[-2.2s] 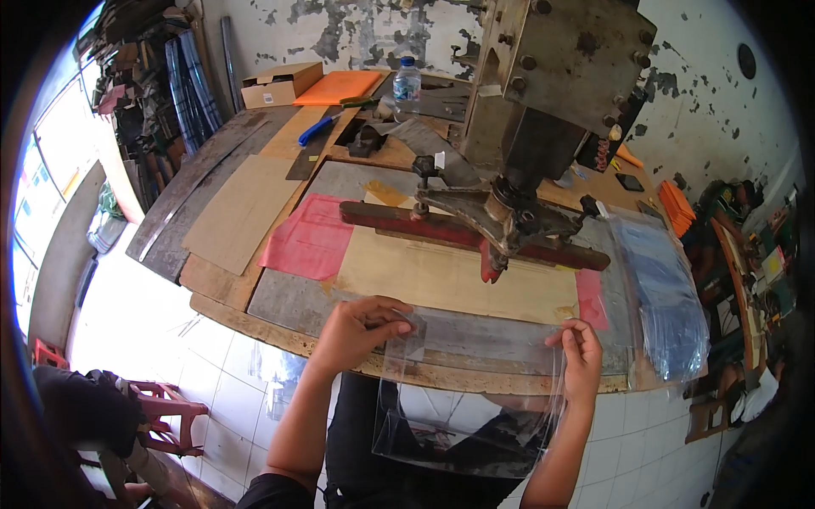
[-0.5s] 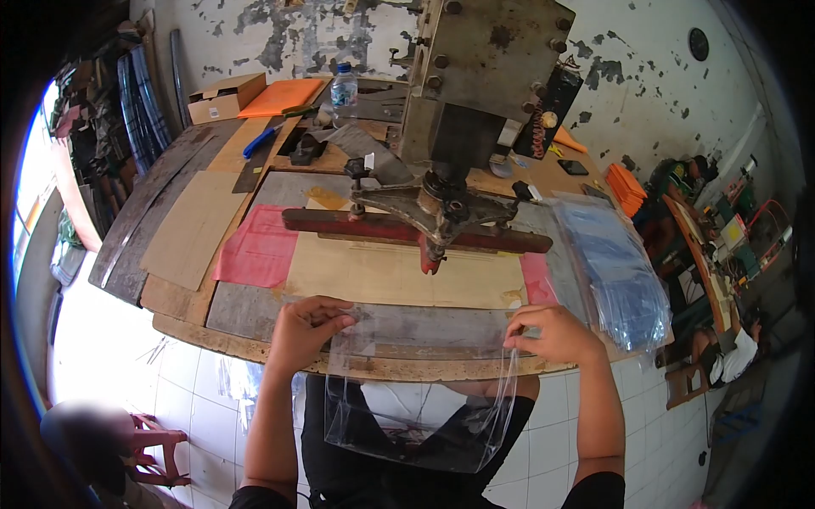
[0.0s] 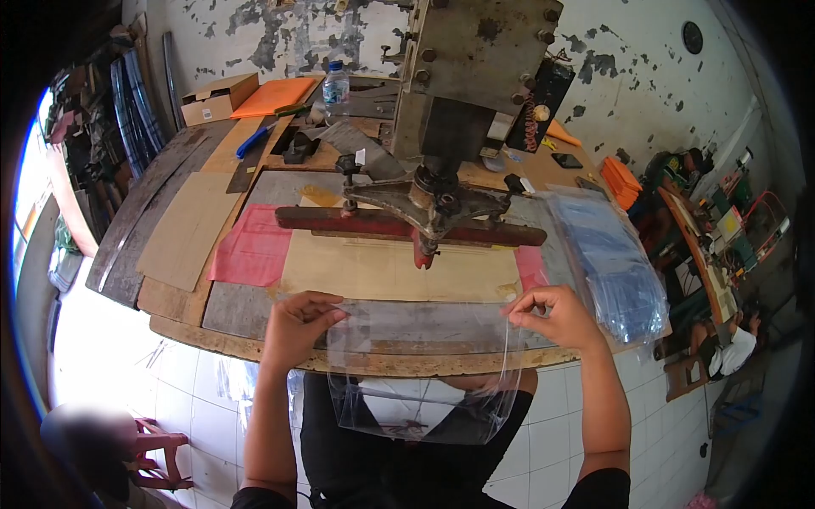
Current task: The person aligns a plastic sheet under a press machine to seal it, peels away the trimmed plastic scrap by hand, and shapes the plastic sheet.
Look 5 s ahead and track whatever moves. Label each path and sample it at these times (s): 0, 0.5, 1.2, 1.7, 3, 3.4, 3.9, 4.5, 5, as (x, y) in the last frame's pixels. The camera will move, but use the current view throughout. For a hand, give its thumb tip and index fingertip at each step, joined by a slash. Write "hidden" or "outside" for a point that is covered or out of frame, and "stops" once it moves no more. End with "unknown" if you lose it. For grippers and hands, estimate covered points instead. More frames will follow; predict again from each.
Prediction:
clear plastic sheet: (423, 369) (429, 371) (427, 367) (424, 370) (419, 368) (427, 381) (423, 348) (421, 336) (414, 336)
right hand: (513, 318)/(514, 316) (518, 311)/(516, 311) (518, 311)/(517, 306) (516, 320)/(514, 310) (508, 368)/(507, 365) (531, 357)/(529, 355) (492, 272)/(497, 271) (486, 274)/(487, 272) (489, 279)/(485, 270)

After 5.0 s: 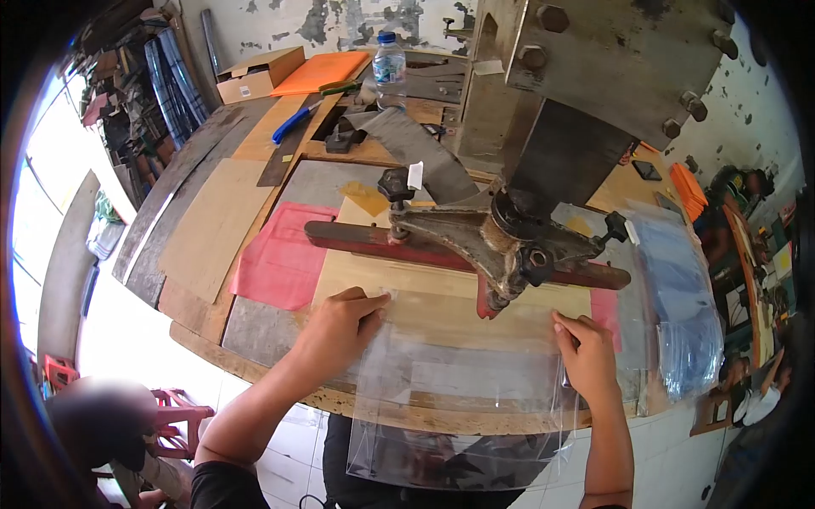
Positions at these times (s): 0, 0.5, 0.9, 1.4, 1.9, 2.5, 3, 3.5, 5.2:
clear plastic sheet: (461, 394) (466, 381) (468, 375) (468, 374) (477, 371) (470, 375) (470, 374) (469, 377) (484, 388)
left hand: (378, 313)/(386, 297) (385, 296)/(392, 278) (390, 290)/(396, 273) (391, 292)/(398, 274) (393, 290)/(396, 274) (387, 291)/(392, 273) (389, 291)/(396, 273) (389, 293)/(395, 275) (354, 364)/(356, 345)
right hand: (560, 330)/(556, 316) (564, 314)/(561, 301) (566, 310)/(564, 296) (566, 309)/(564, 296) (566, 307)/(565, 294) (564, 308)/(562, 293) (566, 308)/(564, 292) (568, 308)/(566, 296) (607, 359)/(594, 349)

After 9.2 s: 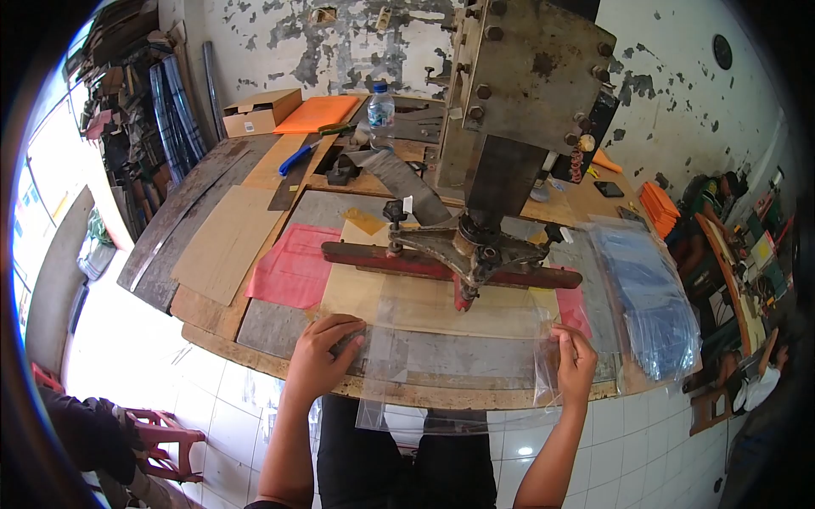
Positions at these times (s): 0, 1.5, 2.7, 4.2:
clear plastic sheet: (457, 359) (456, 370) (458, 373) (460, 377)
left hand: (360, 340)/(361, 326) (359, 345)/(357, 326) (376, 336)/(375, 320) (375, 336)/(376, 319)
right hand: (565, 333)/(557, 333) (558, 330)/(559, 314) (562, 359)/(570, 341) (561, 361)/(570, 346)

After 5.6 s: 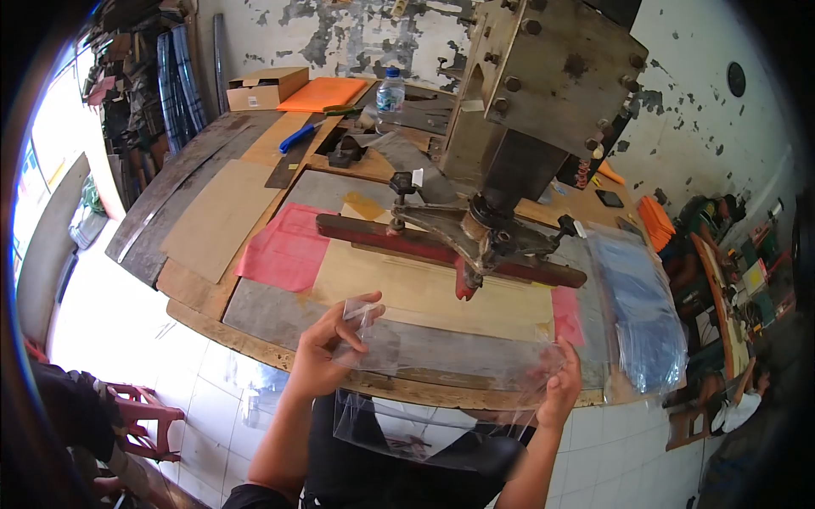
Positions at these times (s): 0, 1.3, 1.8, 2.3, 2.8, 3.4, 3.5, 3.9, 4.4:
clear plastic sheet: (446, 387) (443, 396) (444, 403) (447, 405) (448, 401) (481, 420) (482, 406) (468, 391) (477, 389)
left hand: (365, 351)/(360, 349) (377, 340)/(375, 315) (377, 341)/(379, 316) (374, 342)/(380, 324) (384, 348)/(382, 314) (427, 387)/(425, 377) (395, 366)/(395, 356) (379, 351)/(377, 336) (369, 347)/(358, 317)
right hand: (554, 382)/(560, 338) (536, 369)/(542, 357) (535, 364)/(543, 354) (537, 363)/(544, 351) (526, 382)/(543, 359) outside/(529, 504) outside/(495, 508) (464, 465)/(466, 454) (521, 470)/(512, 473)

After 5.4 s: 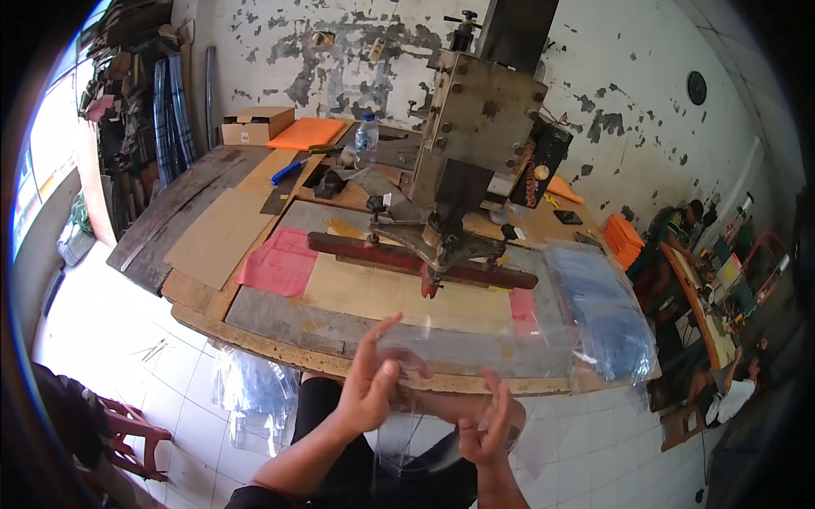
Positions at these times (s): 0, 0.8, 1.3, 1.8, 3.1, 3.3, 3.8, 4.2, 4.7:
clear plastic sheet: (469, 394) (495, 414) (503, 417) (513, 416) (501, 412) (498, 412) (496, 416) (498, 418) (490, 406)
left hand: (389, 360)/(390, 314) (408, 392)/(433, 339) (437, 431)/(449, 356) (438, 419)/(447, 360) (433, 387)/(431, 362) (427, 381)/(423, 343) (433, 393)/(432, 354) (428, 385)/(430, 351) (414, 364)/(415, 335)
right hand: (464, 419)/(497, 376) (551, 424)/(483, 378) (540, 431)/(479, 374) (528, 413)/(512, 364) (498, 410)/(466, 364) (492, 409)/(459, 362) (437, 412)/(452, 376) (428, 403)/(434, 387) (434, 425)/(444, 404)

